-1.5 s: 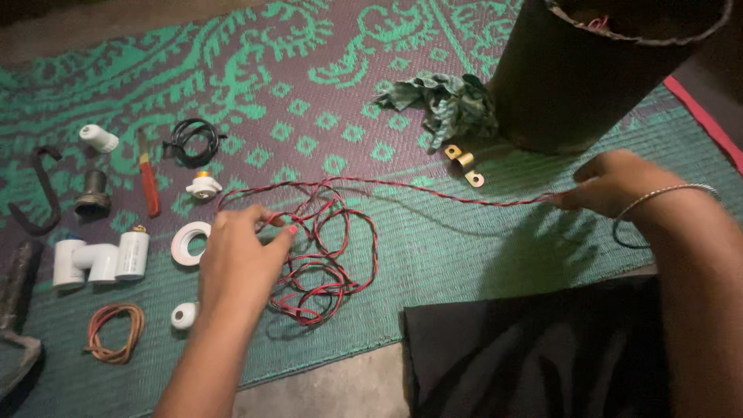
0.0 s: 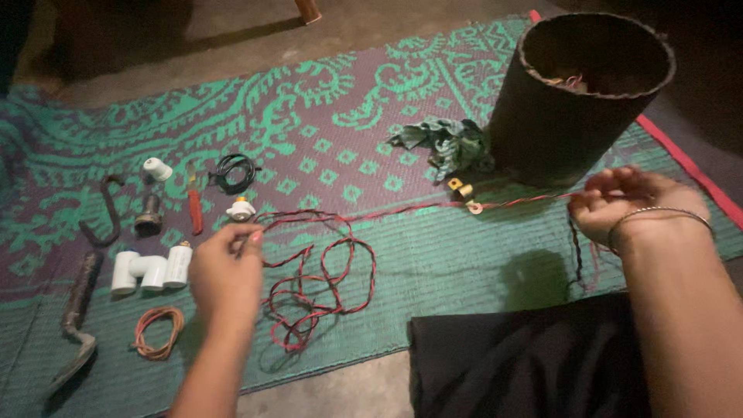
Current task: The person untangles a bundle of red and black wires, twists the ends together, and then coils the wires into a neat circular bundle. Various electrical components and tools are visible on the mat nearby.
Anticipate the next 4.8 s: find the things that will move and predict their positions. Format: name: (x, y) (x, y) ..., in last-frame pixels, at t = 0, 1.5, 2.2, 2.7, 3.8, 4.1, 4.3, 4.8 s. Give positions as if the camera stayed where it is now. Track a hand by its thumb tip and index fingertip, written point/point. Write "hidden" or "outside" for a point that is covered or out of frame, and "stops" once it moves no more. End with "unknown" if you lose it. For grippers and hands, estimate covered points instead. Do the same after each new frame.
red and black twisted wire: (323, 261) (332, 242) (321, 249) (321, 254) (326, 247) (287, 263) (271, 266) (276, 261)
left hand: (254, 238)/(253, 231) (324, 220)/(333, 220) (264, 228)/(276, 240) (301, 218)/(309, 223) (304, 220)/(295, 207) (378, 238)/(386, 214) (358, 221)/(371, 218) (363, 220)/(381, 217)
right hand: (637, 177)/(635, 175) (420, 214)/(389, 254) (636, 125)/(638, 158) (549, 193)/(552, 182) (416, 224)/(402, 238) (390, 240)/(395, 265) (388, 259)/(401, 272) (408, 252)/(399, 266)

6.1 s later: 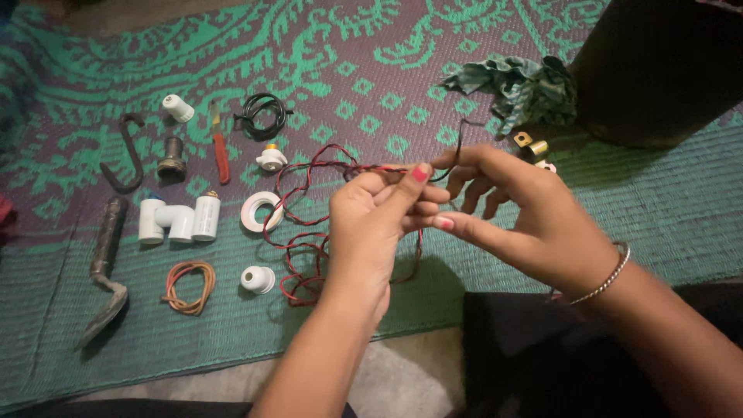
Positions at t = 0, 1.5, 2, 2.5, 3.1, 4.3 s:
left hand: (420, 167)/(430, 173) (443, 187)/(446, 178) (435, 184)/(440, 184) (462, 202)/(458, 184) (436, 183)/(425, 180) (452, 196)/(447, 198)
right hand: (445, 225)/(442, 167) (464, 209)/(443, 206) (442, 209)/(446, 229) (467, 176)/(479, 219) (449, 205)/(441, 181) (473, 158)/(468, 200)

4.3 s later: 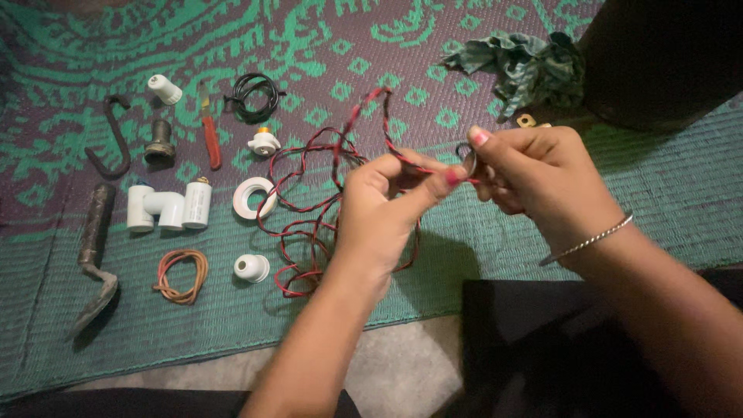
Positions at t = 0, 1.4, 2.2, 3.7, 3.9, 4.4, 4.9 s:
red and black twisted wire: (325, 200) (319, 207) (316, 210) (317, 210) (315, 207) (314, 200) (310, 202)
left hand: (455, 173)/(450, 176) (447, 159)/(439, 167) (441, 160)/(445, 178) (424, 163)/(420, 171) (424, 166)/(422, 174) (417, 159)/(419, 181) (429, 162)/(423, 182)
right hand: (478, 134)/(472, 178) (459, 173)/(450, 170) (461, 169)/(454, 164) (427, 182)/(432, 179) (433, 179)/(435, 195) (432, 195)/(418, 194) (444, 151)/(441, 191)

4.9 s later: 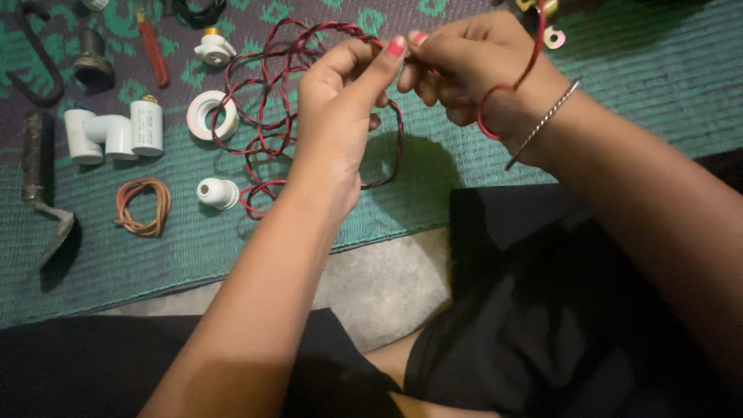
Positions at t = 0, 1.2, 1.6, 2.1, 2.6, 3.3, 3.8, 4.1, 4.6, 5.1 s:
red and black twisted wire: (279, 102) (262, 89) (259, 83) (268, 78) (273, 89) (282, 74) (279, 73) (288, 43) (287, 56) (288, 49)
left hand: (397, 48)/(393, 76) (383, 41)/(384, 66) (384, 41)/(383, 66) (415, 45)/(414, 49) (386, 59)/(393, 72) (386, 62)/(390, 71) (403, 52)/(413, 41) (417, 54)/(415, 40) (417, 68)/(411, 60) (403, 58)/(399, 56)
right hand: (412, 37)/(412, 84) (390, 106)/(393, 99) (400, 56)/(389, 80) (428, 17)/(430, 79) (397, 61)/(409, 50) (399, 70)/(407, 57) (424, 46)/(400, 54) (419, 54)/(414, 69) (422, 40)/(435, 80) (413, 55)/(407, 80)

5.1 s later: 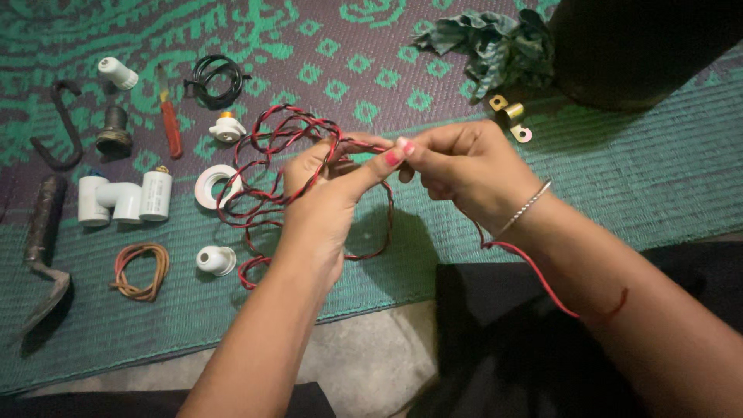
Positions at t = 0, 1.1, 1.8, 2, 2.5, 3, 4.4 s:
red and black twisted wire: (290, 142) (280, 152) (285, 152) (286, 152) (297, 136) (280, 158) (364, 155)
left hand: (398, 156)/(395, 152) (385, 139)/(375, 143) (376, 138)/(360, 146) (375, 141)/(361, 148) (390, 139)/(376, 141) (359, 108)/(373, 112) (282, 112)/(296, 128)
right hand: (408, 148)/(402, 168) (392, 164)/(407, 152) (398, 155)/(403, 143) (391, 160)/(391, 142) (402, 154)/(401, 169) (420, 135)/(413, 150) (699, 114)/(697, 107)

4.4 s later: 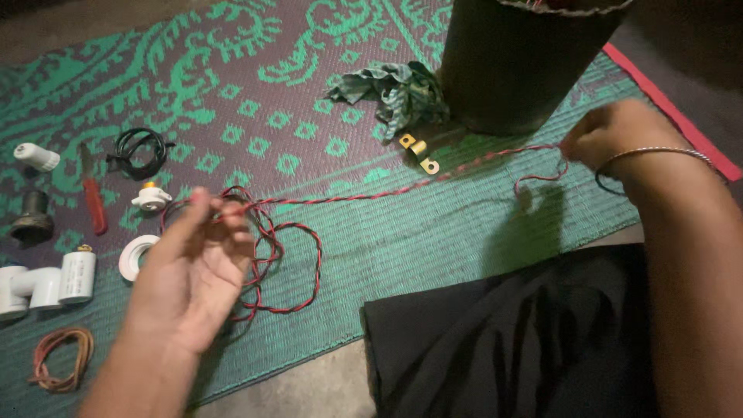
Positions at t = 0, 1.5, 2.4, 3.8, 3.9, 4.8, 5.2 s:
red and black twisted wire: (284, 221) (269, 205) (343, 227) (366, 215) (374, 233) (305, 226) (366, 195)
left hand: (194, 196)/(210, 208) (221, 201)/(244, 210) (261, 206)/(295, 219) (212, 209)/(236, 228) (229, 211)/(250, 231) (240, 204)/(262, 226) (231, 217)/(244, 232)
right hand: (567, 151)/(566, 144) (480, 102)/(470, 94) (533, 151)/(511, 123) (574, 164)/(560, 153) (572, 173)/(555, 161) (359, 233)/(332, 223) (467, 169)/(452, 176)

